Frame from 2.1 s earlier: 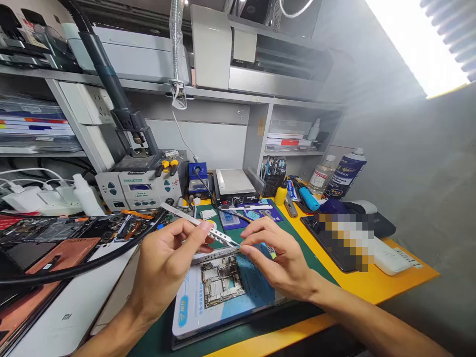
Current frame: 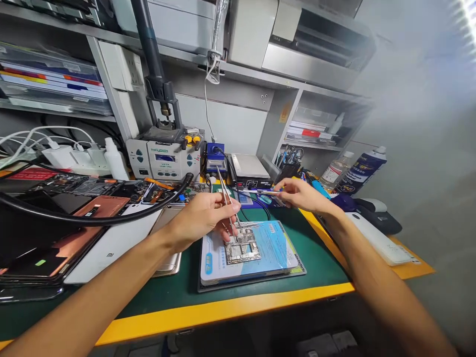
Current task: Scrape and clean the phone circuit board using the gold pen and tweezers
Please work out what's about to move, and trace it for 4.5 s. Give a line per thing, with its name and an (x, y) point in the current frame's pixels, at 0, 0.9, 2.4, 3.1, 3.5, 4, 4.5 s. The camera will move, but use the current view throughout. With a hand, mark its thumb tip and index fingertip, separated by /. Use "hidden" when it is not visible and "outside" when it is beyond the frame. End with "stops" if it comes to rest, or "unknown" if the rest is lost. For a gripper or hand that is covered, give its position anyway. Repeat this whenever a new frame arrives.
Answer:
silver metal tweezers: (226, 196) (233, 193) (233, 196) (233, 195) (231, 195) (236, 194) (236, 188)
gold pen-shaped scraper: (269, 192) (286, 188) (284, 211) (286, 213) (285, 212) (286, 205) (289, 206)
left hand: (243, 205)/(243, 209) (248, 210)/(247, 208) (248, 212)/(245, 215) (246, 211)/(244, 215) (245, 210)/(243, 213) (249, 208)/(248, 211) (250, 201)/(247, 196)
right hand: (271, 196)/(269, 192) (266, 200)/(280, 214) (254, 228)/(256, 234) (253, 233)/(257, 239) (254, 231)/(259, 238) (261, 222)/(268, 227) (263, 223)/(270, 228)

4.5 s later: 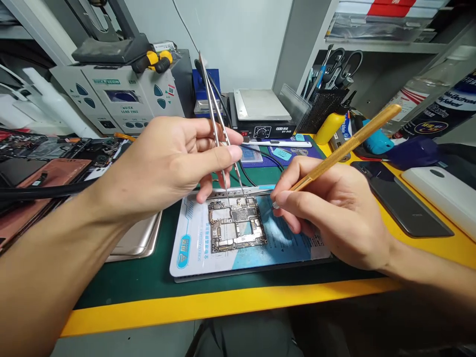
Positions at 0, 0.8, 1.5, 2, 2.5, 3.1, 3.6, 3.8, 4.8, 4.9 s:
silver metal tweezers: (219, 129) (225, 134) (226, 136) (224, 138) (221, 139) (221, 134) (224, 131) (223, 133) (220, 137) (220, 136)
gold pen-shaped scraper: (335, 158) (314, 156) (313, 164) (312, 165) (307, 171) (306, 172) (306, 171) (305, 170) (299, 166) (298, 165)
left hand: (247, 153)/(245, 144) (248, 154)/(234, 168) (243, 153)/(235, 170) (245, 157)/(232, 172) (243, 154)/(231, 174) (245, 159)/(237, 171) (239, 154)/(238, 169) (244, 158)/(236, 173) (235, 153)/(225, 176) (232, 156)/(225, 177)
right hand: (272, 192)/(285, 205) (254, 187)/(262, 202) (248, 197)/(248, 207) (248, 197)/(250, 207) (244, 200)/(246, 208) (244, 200)/(246, 208) (244, 201)/(246, 209) (245, 196)/(248, 205) (245, 195)/(246, 204) (244, 192)/(248, 202)

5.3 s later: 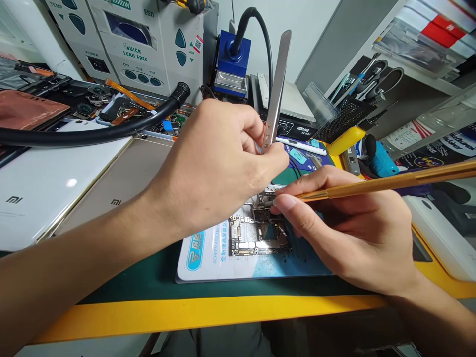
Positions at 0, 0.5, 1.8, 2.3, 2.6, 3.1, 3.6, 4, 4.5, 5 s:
silver metal tweezers: (273, 115) (273, 113) (277, 115) (282, 115) (284, 115) (281, 119) (275, 122) (274, 125) (276, 122) (277, 120)
gold pen-shaped scraper: (379, 184) (378, 186) (381, 198) (397, 192) (400, 190) (387, 182) (384, 178) (386, 180) (382, 179) (380, 179)
left hand: (280, 151)/(264, 165) (280, 153)/(263, 164) (289, 149)/(271, 169) (286, 157)/(275, 168) (296, 161)/(275, 169) (290, 157)/(275, 168) (289, 158)/(270, 168) (288, 155)/(271, 169) (286, 155)/(267, 170) (283, 157)/(271, 170)
right hand: (278, 201)/(286, 212) (282, 198)/(294, 214) (283, 203)/(288, 218) (286, 206)/(290, 213) (287, 202)/(289, 211) (283, 201)/(285, 212) stops

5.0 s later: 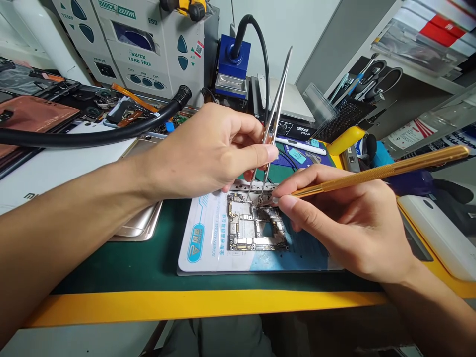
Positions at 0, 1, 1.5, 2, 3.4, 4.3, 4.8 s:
silver metal tweezers: (273, 121) (270, 120) (261, 118) (262, 120) (263, 127) stops
gold pen-shaped scraper: (368, 176) (366, 171) (361, 164) (378, 184) (388, 178) (396, 177) (397, 177)
left hand: (279, 156)/(267, 169) (284, 153)/(264, 166) (281, 145)/(258, 159) (279, 149)/(265, 164) (274, 158)/(257, 167) (279, 152)/(262, 169) (282, 153)/(263, 169)
right hand: (280, 195)/(280, 207) (278, 192)/(281, 200) (279, 187)/(288, 197) (278, 200)/(280, 207) (287, 193)/(291, 206) stops

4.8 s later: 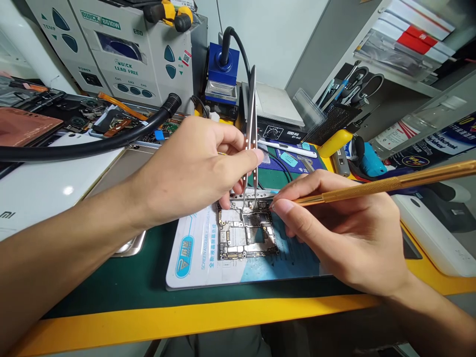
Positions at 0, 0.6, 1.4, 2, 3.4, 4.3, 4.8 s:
gold pen-shaped scraper: (376, 185) (374, 187) (376, 186) (369, 191) (364, 190) (341, 167) (361, 175)
left hand: (270, 162)/(251, 177) (269, 158)/(252, 175) (273, 160)/(254, 174) (263, 155)/(251, 173) (266, 159)/(252, 174) (268, 151)/(248, 172) (266, 156)/(248, 175)
right hand: (276, 203)/(281, 214) (276, 202)/(281, 216) (277, 204)/(286, 218) (272, 206)/(279, 219) (271, 202)/(274, 213) (287, 170)/(292, 197) (282, 176)/(294, 199)

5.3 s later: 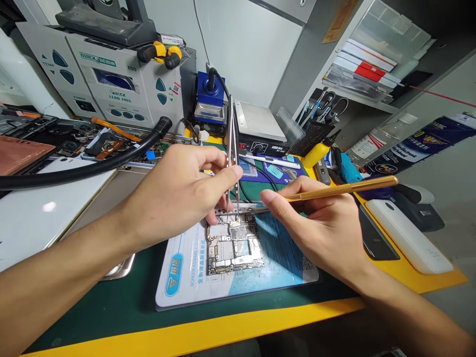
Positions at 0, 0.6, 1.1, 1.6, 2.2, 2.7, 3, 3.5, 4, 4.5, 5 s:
gold pen-shaped scraper: (327, 191) (332, 198) (336, 205) (334, 208) (332, 205) (327, 199) (330, 205) (328, 201) (331, 198) (336, 199) (346, 205)
left hand: (247, 170)/(231, 192) (247, 174)/(229, 193) (246, 173)/(231, 191) (246, 176)/(230, 193) (246, 174)/(230, 191) (247, 172)/(231, 191) (246, 172)/(230, 191) (247, 171)/(230, 191) (247, 169)/(233, 187) (255, 169)/(237, 184) (258, 170)/(244, 188)
right hand: (262, 191)/(277, 212) (264, 197)/(280, 215) (268, 201)/(277, 216) (267, 203)/(272, 216) (266, 203)/(271, 214) (264, 200)/(271, 215) (264, 204)/(271, 216) (263, 201)/(270, 213) (269, 202)/(274, 212) (270, 204)/(276, 215) (268, 209)/(277, 226)

